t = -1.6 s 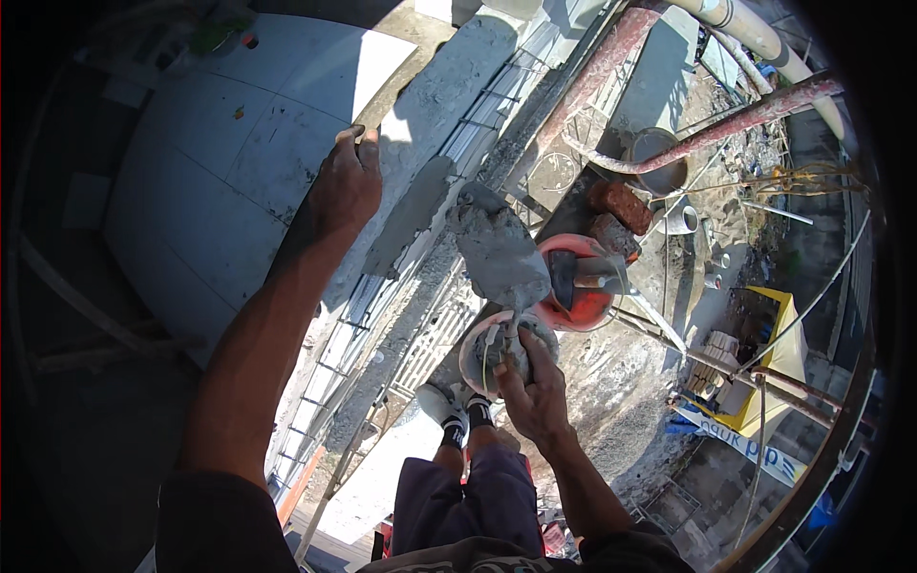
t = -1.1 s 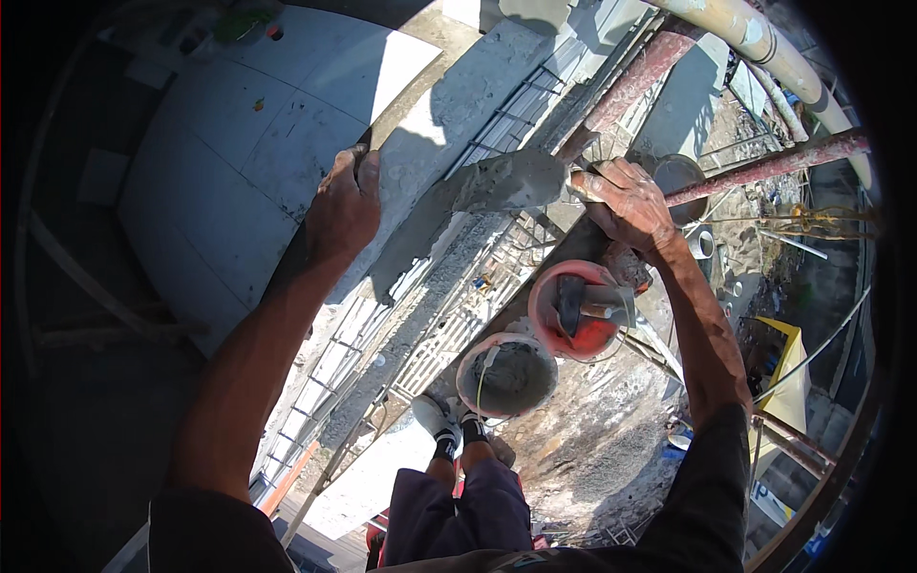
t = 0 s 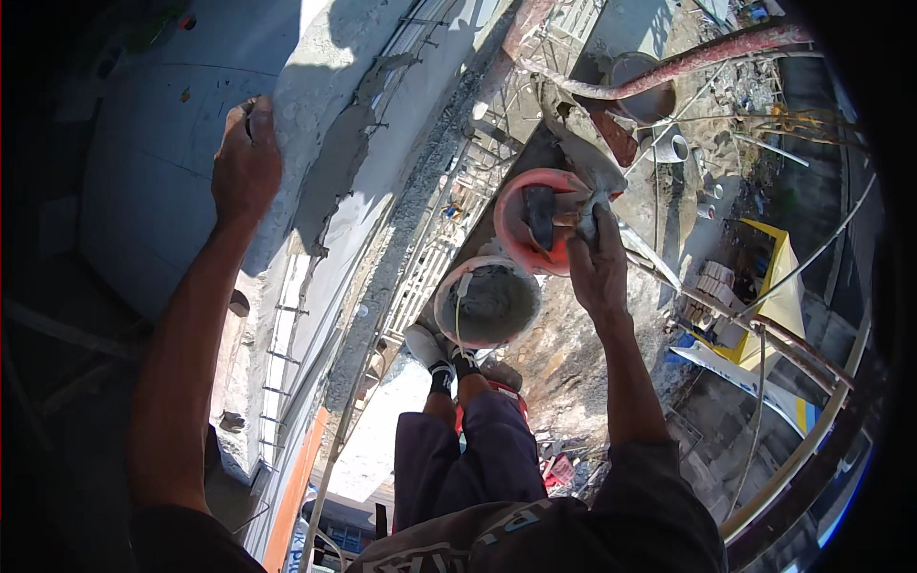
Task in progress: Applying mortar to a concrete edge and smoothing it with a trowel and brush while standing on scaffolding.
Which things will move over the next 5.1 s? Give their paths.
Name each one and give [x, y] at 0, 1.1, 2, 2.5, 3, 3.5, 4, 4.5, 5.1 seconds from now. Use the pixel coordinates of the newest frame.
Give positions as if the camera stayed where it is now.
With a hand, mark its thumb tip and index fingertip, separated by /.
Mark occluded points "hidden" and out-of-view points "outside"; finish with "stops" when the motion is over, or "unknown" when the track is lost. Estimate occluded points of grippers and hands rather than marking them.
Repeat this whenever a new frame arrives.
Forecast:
metal trowel with wooden handle: [587, 158] [507, 306] [451, 13] outside [464, 29] [430, 89] outside [435, 67] [481, 68]
left hand: [265, 103]/[260, 106] [253, 96]/[223, 100] [280, 117]/[275, 113] [287, 117]/[280, 112] unknown
right hand: [574, 236]/[586, 207] [519, 344]/[520, 339] [388, 49]/[427, 53] [534, 20]/[510, 31] [485, 54]/[468, 72] [423, 132]/[415, 154] [493, 25]/[474, 44] [430, 98]/[419, 127] [470, 119]/[464, 116]

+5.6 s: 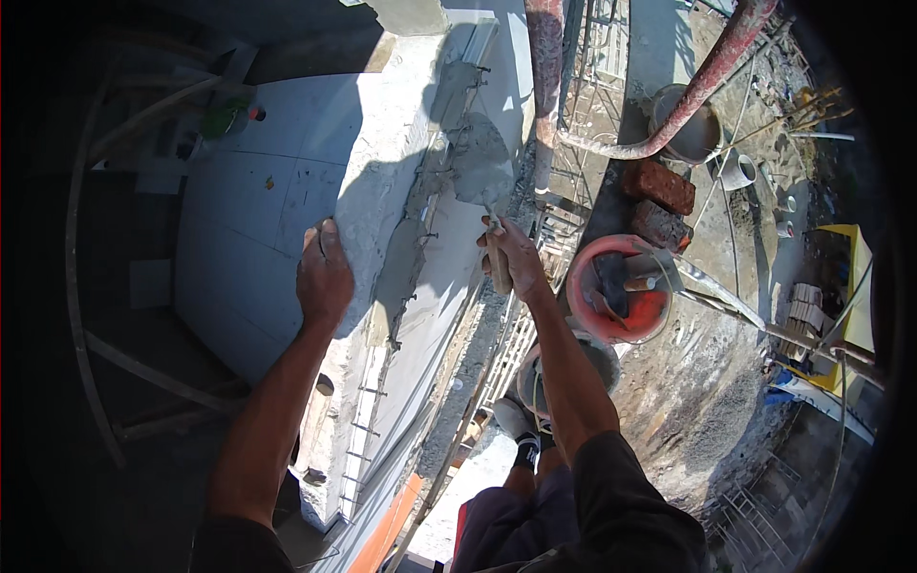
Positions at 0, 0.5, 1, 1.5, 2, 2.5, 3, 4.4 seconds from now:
metal trowel with wooden handle: [483, 173] [486, 208] [513, 213] [569, 215] [472, 192] [586, 391] [556, 368] [467, 162]
left hand: [327, 223]/[329, 229] [328, 223]/[330, 227] [328, 221]/[330, 223] [330, 222]/[333, 222] [342, 218]/[341, 214] [328, 205]/[317, 205] [320, 212]/[291, 205] [352, 217]/[347, 212]
right hand: [496, 227]/[485, 220] [502, 255]/[487, 251] [520, 271]/[510, 260] [520, 346]/[550, 313] [422, 267]/[460, 258] [576, 419]/[588, 414] [555, 386]/[554, 389] [477, 187]/[478, 199]

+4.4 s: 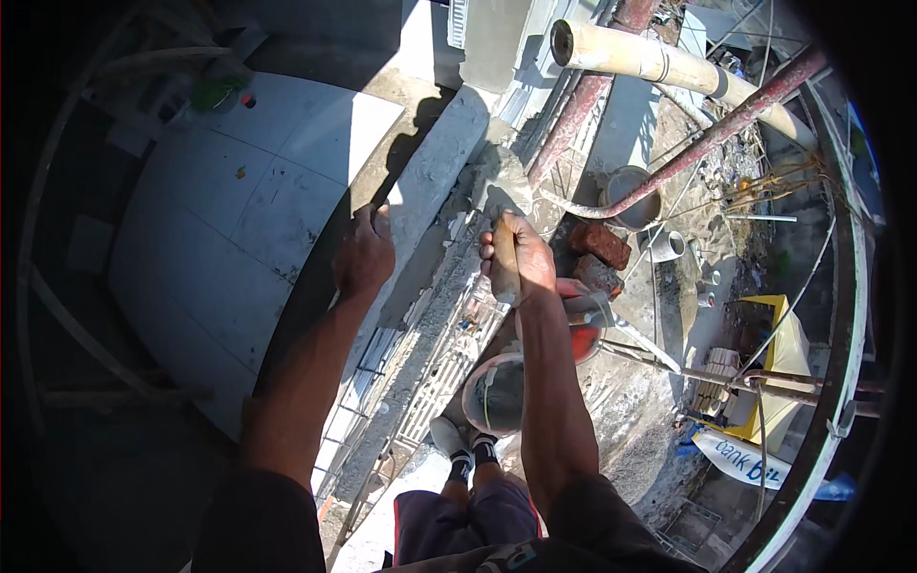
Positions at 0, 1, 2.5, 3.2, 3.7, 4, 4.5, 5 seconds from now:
metal trowel with wooden handle: [502, 192] [463, 263] [428, 301] [530, 408] [501, 388] [507, 394] [539, 401] [410, 402]
left hand: [386, 211]/[372, 207] [378, 210]/[367, 209] [380, 201]/[369, 206] [364, 187]/[342, 180] [357, 184]/[329, 178] [351, 183]/[328, 180] [370, 190]/[355, 189] [269, 501]/[279, 466]
right hand: [507, 211]/[500, 220] [465, 300]/[455, 311] [419, 338]/[418, 346] [523, 432]/[533, 429] [493, 409]/[497, 402] [516, 417]/[517, 416] [550, 446]/[555, 432] [465, 401]/[454, 387]

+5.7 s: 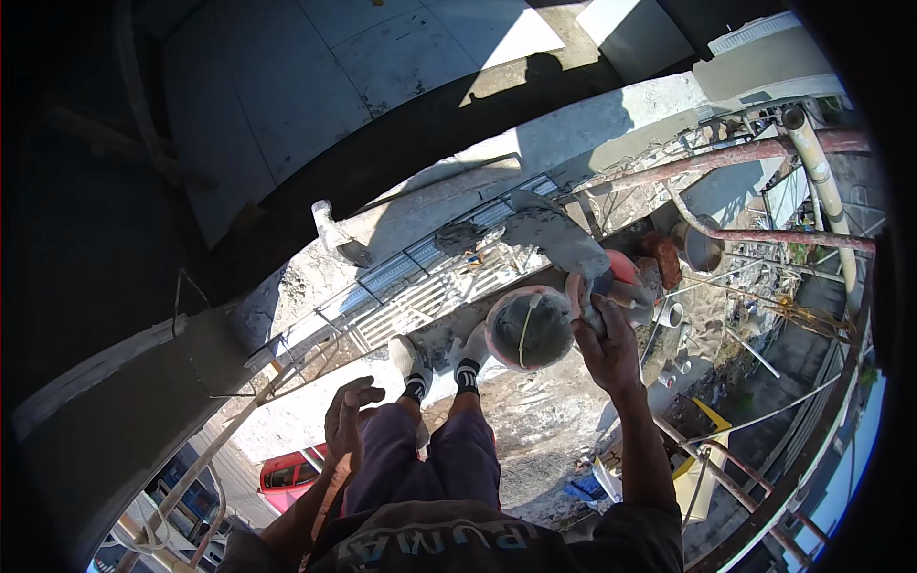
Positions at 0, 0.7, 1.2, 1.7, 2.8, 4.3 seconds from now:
metal trowel with wooden handle: [567, 246] [556, 214] [498, 283] [539, 231] [569, 340] [556, 320]
left hand: [346, 390]/[367, 380] [372, 403]/[391, 397] [393, 403]/[411, 394] [393, 399]/[410, 393] [366, 413]/[372, 413] [384, 436]/[382, 433]
right hand: [577, 324]/[590, 298] [589, 256]/[597, 243] [547, 329]/[555, 315] [587, 254]/[593, 255] [574, 373]/[580, 371] [563, 378]/[576, 361]

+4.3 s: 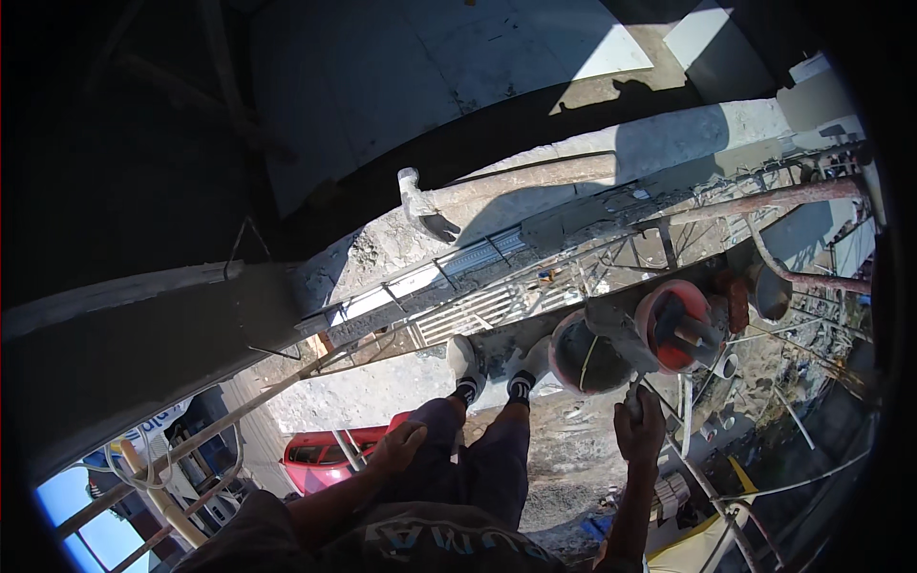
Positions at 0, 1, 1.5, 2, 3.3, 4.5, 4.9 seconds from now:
metal trowel with wooden handle: [625, 341] [503, 323] [504, 284] [562, 259] [569, 298] [517, 348] [611, 377]
left hand: [423, 432]/[422, 428] [408, 432]/[410, 429] [409, 431]/[410, 427] [411, 429]/[411, 426] [417, 418]/[420, 414] [399, 418]/[398, 416] [399, 418]/[398, 418]
right hand: [621, 404]/[637, 388] [548, 394]/[559, 365] [557, 325]/[569, 310] [624, 288]/[626, 291] [570, 352]/[554, 340] [491, 380]/[485, 374] [582, 400]/[590, 403]

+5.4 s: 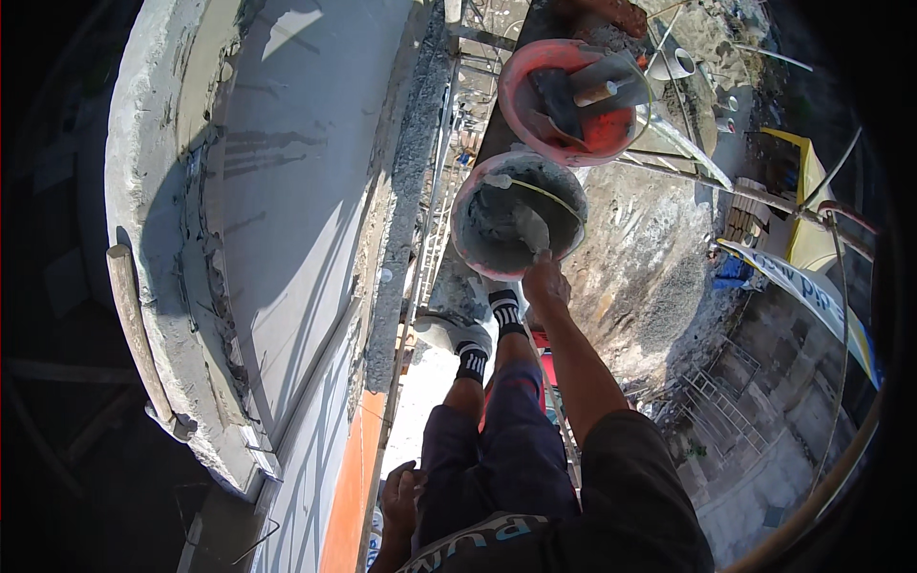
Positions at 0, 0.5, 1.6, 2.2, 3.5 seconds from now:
metal trowel with wooden handle: [533, 232] [507, 255] [280, 445] [307, 465] [277, 412]
left hand: [404, 473]/[411, 464] [392, 474]/[399, 455] [409, 505]/[419, 492] stops
right hand: [530, 268]/[541, 260] [529, 288]/[533, 276] [331, 445]/[301, 437] [346, 490]/[359, 467] [300, 419]/[328, 405]

